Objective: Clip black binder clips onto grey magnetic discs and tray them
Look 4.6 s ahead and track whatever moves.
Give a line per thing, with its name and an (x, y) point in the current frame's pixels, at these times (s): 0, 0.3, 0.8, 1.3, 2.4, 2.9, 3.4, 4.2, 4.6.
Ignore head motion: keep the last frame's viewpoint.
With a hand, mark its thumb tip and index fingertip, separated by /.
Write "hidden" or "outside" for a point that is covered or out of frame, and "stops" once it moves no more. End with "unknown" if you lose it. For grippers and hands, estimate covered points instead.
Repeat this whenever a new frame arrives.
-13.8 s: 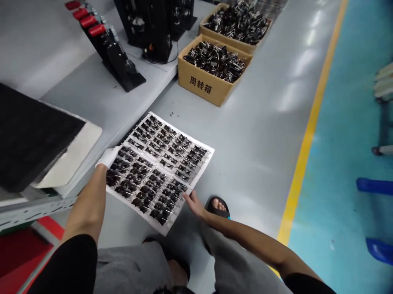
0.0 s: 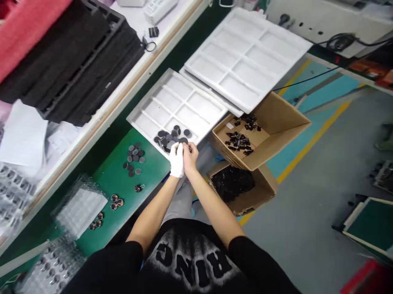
handful of black binder clips: (239, 143) (239, 143) (239, 143) (239, 143) (242, 142) (266, 139) (207, 124) (144, 151) (143, 151)
left hand: (182, 145)/(184, 144) (165, 131)/(167, 131) (170, 141)/(166, 132) (189, 154)/(195, 149) (253, 133)/(247, 135) (275, 134)/(273, 134) (208, 121)/(207, 118) (138, 152)/(139, 149) (134, 156)/(129, 152)
right hand: (183, 144)/(182, 146) (169, 131)/(168, 131) (190, 147)/(188, 137) (228, 147)/(229, 141) unknown

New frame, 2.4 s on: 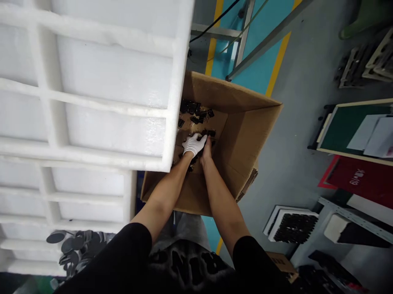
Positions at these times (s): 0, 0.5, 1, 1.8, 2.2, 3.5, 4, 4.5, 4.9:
handful of black binder clips: (200, 147) (223, 165) outside (73, 290) (71, 292) (71, 292) (71, 292) hidden hidden
handful of black binder clips: hidden hidden hidden hidden hidden (194, 153) (163, 235) outside outside
left hand: (205, 135)/(200, 136) (232, 168)/(229, 163) outside outside outside (195, 153)/(192, 152) (153, 228)/(156, 222) outside outside

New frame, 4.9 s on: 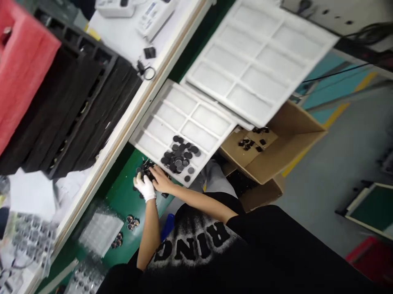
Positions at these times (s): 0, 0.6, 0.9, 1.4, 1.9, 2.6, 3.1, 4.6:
handful of black binder clips: hidden (265, 121) (265, 121) (262, 123) (264, 134) (291, 140) (158, 173) hidden
small bunch of black binder clips: hidden hidden hidden hidden hidden hidden (240, 149) (262, 134)
small bunch of black binder clips: hidden hidden hidden hidden hidden hidden (253, 151) (280, 132)
left hand: (145, 176)/(140, 173) (211, 155)/(214, 151) (263, 125)/(257, 118) (267, 116)/(259, 117) (272, 127)/(268, 128) (295, 143)/(297, 141) (153, 173)/(157, 167) (258, 149)/(257, 134)
right hand: (154, 180)/(149, 168) (238, 148)/(236, 147) (277, 130)/(279, 131) unknown

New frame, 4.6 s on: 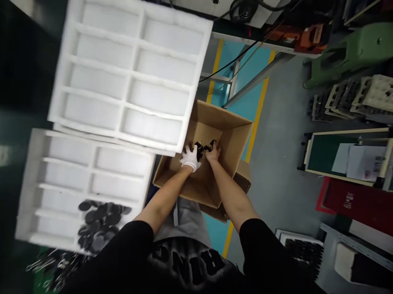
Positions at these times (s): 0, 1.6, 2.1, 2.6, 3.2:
small bunch of black binder clips: (198, 150) hidden (193, 150) (195, 147) (170, 210)
small bunch of black binder clips: (211, 146) (199, 144) (208, 151) (204, 166) (193, 209)
right hand: (209, 143)/(212, 141) (195, 144)/(199, 143) (206, 148)/(208, 149) unknown

